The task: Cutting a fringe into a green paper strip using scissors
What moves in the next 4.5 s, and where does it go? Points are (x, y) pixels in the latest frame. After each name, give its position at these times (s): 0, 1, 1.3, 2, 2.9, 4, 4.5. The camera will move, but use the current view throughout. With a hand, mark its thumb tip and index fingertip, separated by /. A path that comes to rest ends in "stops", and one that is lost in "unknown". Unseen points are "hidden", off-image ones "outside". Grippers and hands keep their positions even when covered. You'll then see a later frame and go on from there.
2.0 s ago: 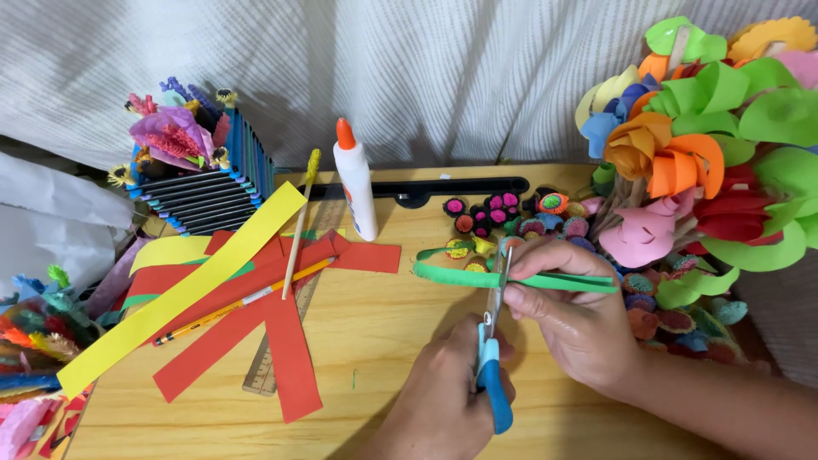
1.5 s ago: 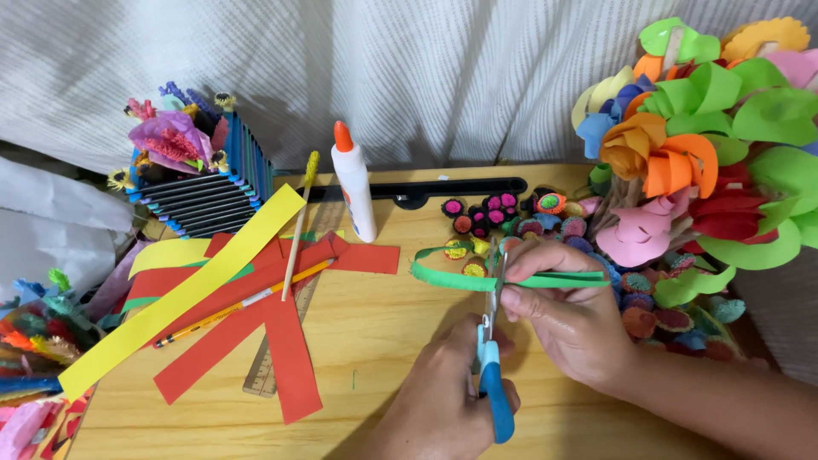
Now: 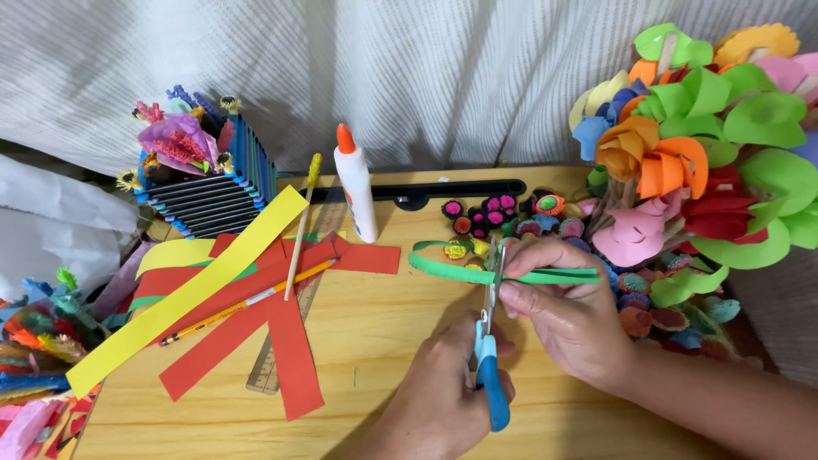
left hand: (506, 380)/(506, 345) (509, 383)/(505, 342) (509, 385)/(503, 354) (509, 388)/(497, 352) (488, 384)/(500, 356) (504, 390)/(502, 357) (487, 384)/(497, 353)

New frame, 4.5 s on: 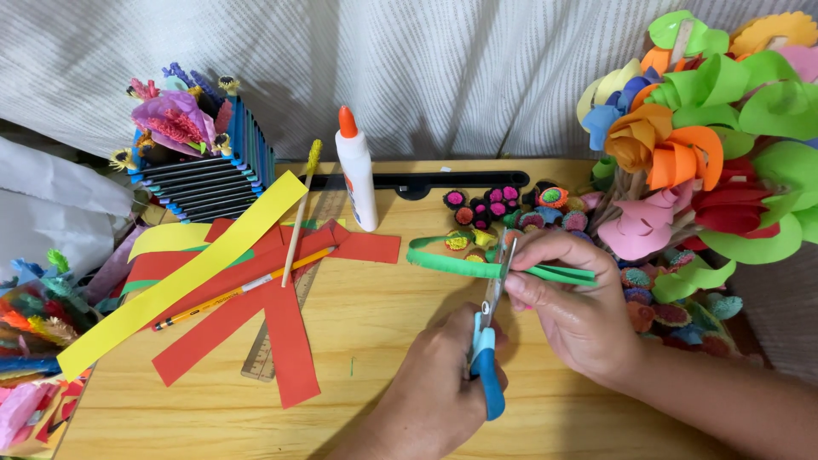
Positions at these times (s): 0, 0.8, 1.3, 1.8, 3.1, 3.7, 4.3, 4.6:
left hand: (487, 375)/(498, 345) (497, 374)/(489, 341) (505, 379)/(502, 340) (498, 376)/(503, 344) (502, 378)/(498, 340) (499, 375)/(499, 339) (502, 378)/(496, 341) (484, 368)/(488, 339)

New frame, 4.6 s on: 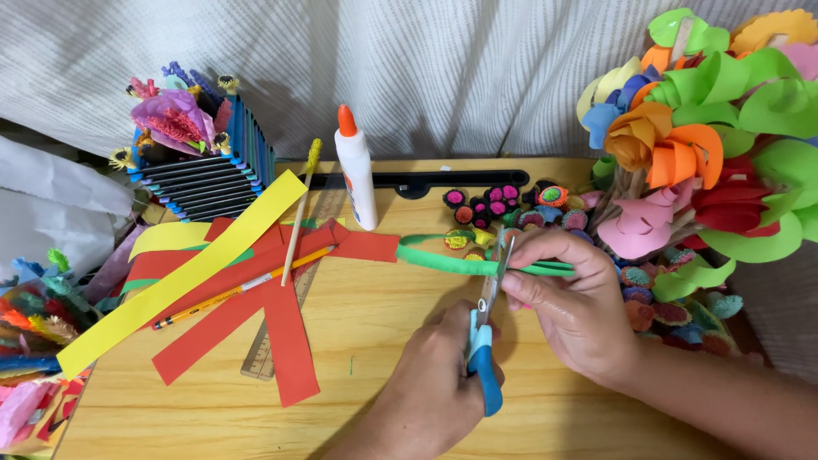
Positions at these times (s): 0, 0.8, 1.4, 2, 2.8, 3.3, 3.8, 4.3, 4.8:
left hand: (484, 366)/(488, 338) (492, 374)/(493, 340) (500, 378)/(501, 338) (490, 372)/(492, 338) (485, 369)/(487, 338) (493, 377)/(487, 336) (501, 380)/(500, 334) (502, 379)/(505, 334) (490, 371)/(493, 338)

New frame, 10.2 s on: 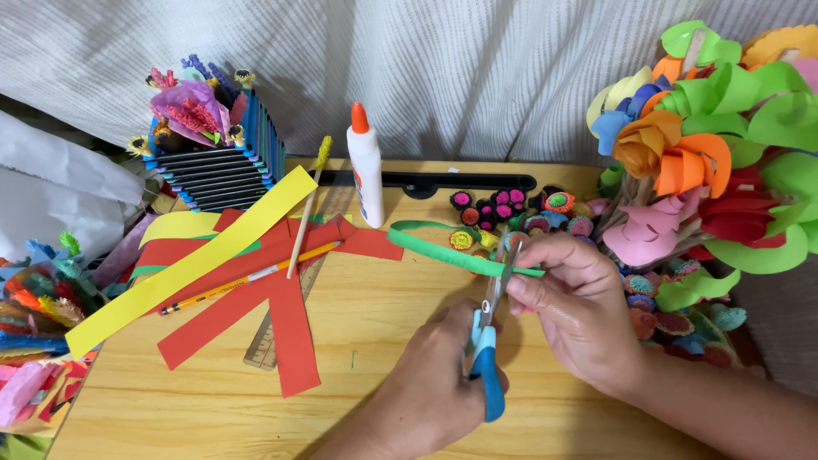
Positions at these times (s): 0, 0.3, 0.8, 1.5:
left hand: (496, 377)/(495, 338) (483, 366)/(488, 342) (498, 378)/(492, 341) (491, 369)/(490, 341)

